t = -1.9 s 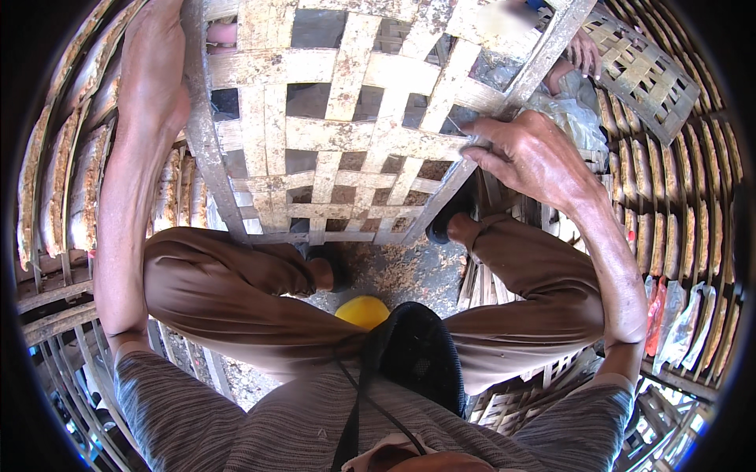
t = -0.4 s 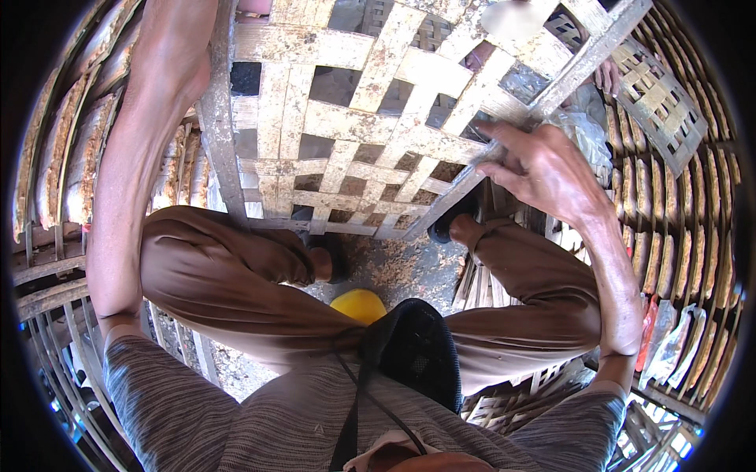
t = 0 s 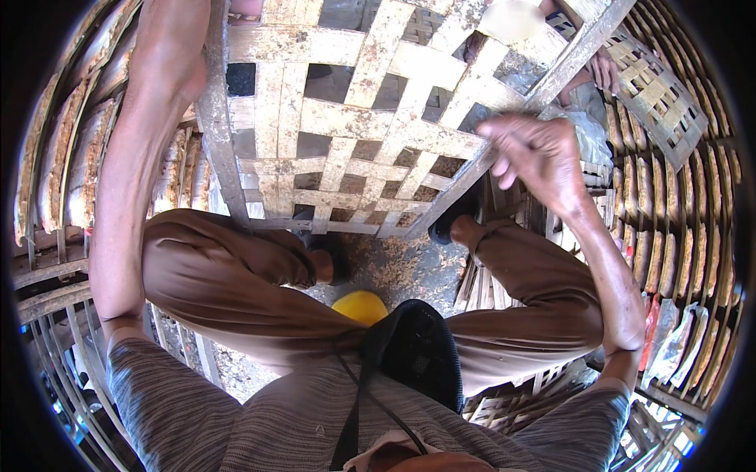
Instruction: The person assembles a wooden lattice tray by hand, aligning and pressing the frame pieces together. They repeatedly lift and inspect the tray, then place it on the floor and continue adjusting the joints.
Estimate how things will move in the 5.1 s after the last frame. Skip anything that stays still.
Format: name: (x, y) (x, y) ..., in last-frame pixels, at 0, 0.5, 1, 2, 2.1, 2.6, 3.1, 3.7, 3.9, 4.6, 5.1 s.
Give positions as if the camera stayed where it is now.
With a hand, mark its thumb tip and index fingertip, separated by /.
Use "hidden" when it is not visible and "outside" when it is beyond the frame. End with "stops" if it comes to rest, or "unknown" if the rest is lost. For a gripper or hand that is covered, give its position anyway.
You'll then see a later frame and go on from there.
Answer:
woven bamboo lattice tray: (366, 85) (377, 86) (363, 84) (410, 68) (417, 60) (478, 7) (472, 9) outside outside (468, 12) (469, 16)
left hand: outside outside outside outside outside (332, 38)/(346, 8) (346, 34)/(339, 32) outside (307, 8)/(312, 5) (331, 74)/(354, 40) (348, 58)/(346, 45)
right hand: (493, 133)/(485, 133) (510, 141)/(502, 129) (506, 111)/(541, 145) (564, 75)/(549, 91) (575, 74)/(560, 88) (625, 83)/(607, 80) (622, 81)/(605, 64) (619, 84)/(600, 94) (620, 81)/(599, 91) (624, 85)/(603, 82) (625, 88)/(605, 75)

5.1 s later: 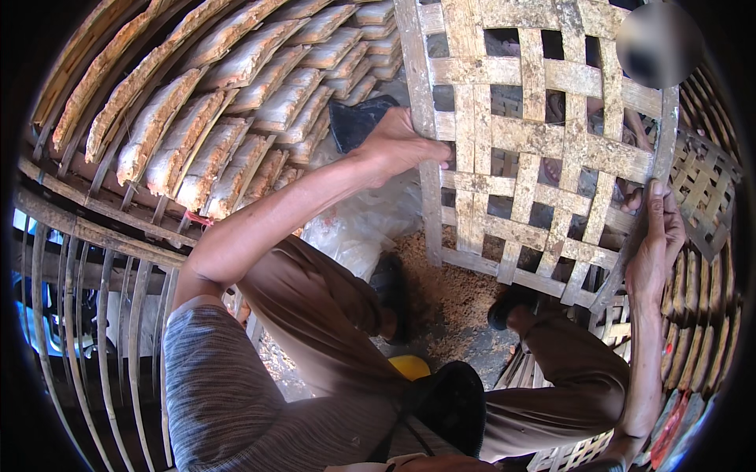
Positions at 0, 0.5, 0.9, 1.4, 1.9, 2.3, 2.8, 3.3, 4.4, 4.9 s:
woven bamboo lattice tray: (541, 132) (544, 129) (544, 128) (545, 127) (549, 120) (547, 101) (541, 93) (548, 126) stops
left hand: (452, 155)/(450, 143) (437, 162)/(447, 144) (412, 131)/(444, 128) (427, 136)/(448, 127) (424, 130)/(445, 130) (428, 136)/(444, 133) (457, 146)/(444, 132) (444, 164)/(447, 159) (443, 140)/(448, 138) (449, 141)/(448, 144)
right hand: (655, 186)/(642, 177) (661, 186)/(648, 178) (663, 185)/(647, 176) (664, 185)/(647, 174) (665, 183)/(647, 187) (659, 183)/(643, 192) (658, 184)/(642, 191) (665, 186)/(648, 186) (672, 189)/(658, 190) (670, 192)/(655, 189)

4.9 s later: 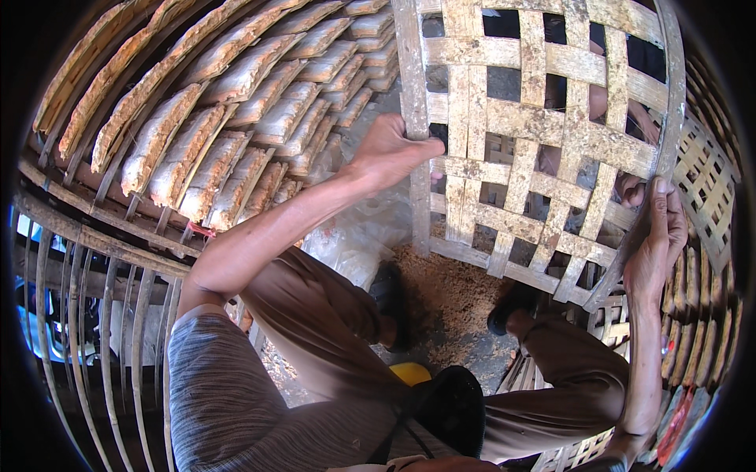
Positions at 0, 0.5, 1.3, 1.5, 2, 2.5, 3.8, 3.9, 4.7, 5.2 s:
woven bamboo lattice tray: (537, 127) (540, 128) (526, 136) (521, 139) (517, 141) (522, 140) (525, 139) (523, 141) (527, 137) (533, 132)
left hand: (440, 149)/(439, 152) (435, 166)/(440, 150) (420, 111)/(424, 117) (413, 105)/(426, 111) (426, 108)/(425, 109) (437, 160)/(438, 145) (412, 118)/(435, 111) (408, 117)/(433, 114) (424, 132)/(427, 132) (427, 175)/(436, 166)

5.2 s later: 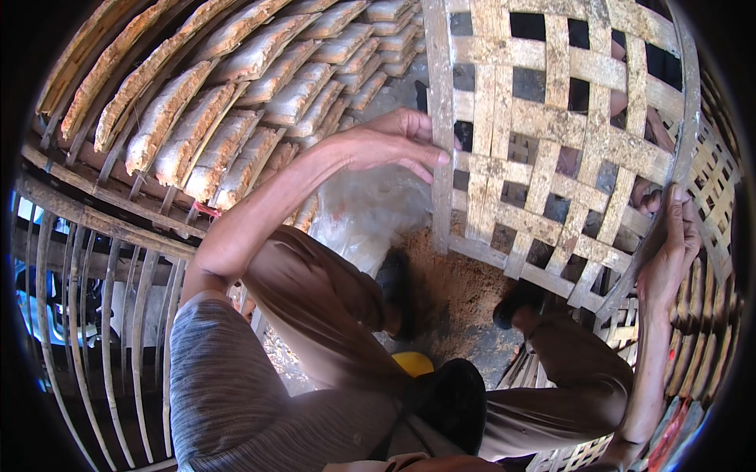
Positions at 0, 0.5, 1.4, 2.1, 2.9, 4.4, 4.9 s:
woven bamboo lattice tray: (558, 127) (561, 134) (499, 106) (438, 167) (448, 254) stops
black plastic sheet: hidden hidden hidden (428, 107) (428, 107) (525, 73) (495, 136)
left hand: (447, 162)/(455, 154) (455, 155)/(454, 141) (383, 63)/(398, 86) (364, 156)/(360, 139) (374, 259)/(386, 246) (501, 50)/(501, 52) (464, 166)/(469, 167)
right hand: (677, 194)/(661, 195) (680, 191)/(666, 188) (618, 111)/(600, 105) (558, 188)/(558, 185) (497, 160)/(504, 164) unknown

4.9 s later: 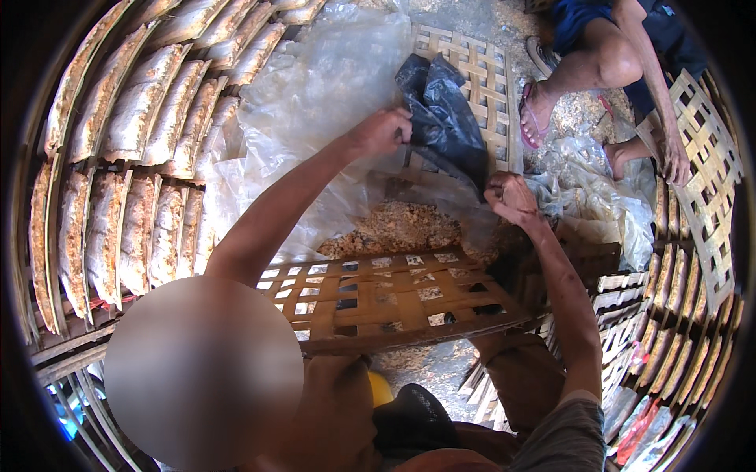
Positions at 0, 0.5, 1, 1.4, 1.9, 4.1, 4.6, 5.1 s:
woven bamboo lattice tray: (380, 299) (380, 299) (380, 299) (355, 303) (407, 205) (474, 121) stops
black plastic sheet: (446, 118) (440, 135) (449, 108) (449, 108) (449, 108) hidden hidden hidden
left hand: (400, 138)/(406, 140) (399, 167)/(410, 144) (357, 167)/(347, 136) (330, 155)/(341, 142) (292, 124)/(309, 126) unknown
right hand: (496, 179)/(497, 182) (470, 99)/(479, 102) (454, 159)/(454, 151) (428, 355)/(413, 321) (585, 229)/(579, 217) (590, 449)/(600, 413) (599, 407)/(601, 381) unknown

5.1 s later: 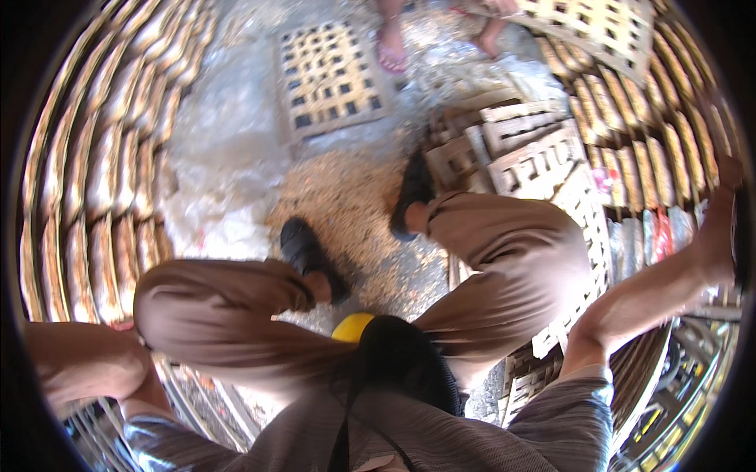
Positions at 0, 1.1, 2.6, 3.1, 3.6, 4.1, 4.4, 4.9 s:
pale bamboo lattice tray: (561, 224) (619, 227) (608, 222) (608, 222) (608, 222) (608, 222) (608, 222) (529, 219)
right hand: (698, 159)/(679, 133) (660, 215)/(668, 225) (620, 161)/(609, 170) (559, 96)/(556, 200) (552, 117)/(523, 159) (549, 117)/(553, 209) (534, 125)/(515, 172) (586, 210)/(587, 215)

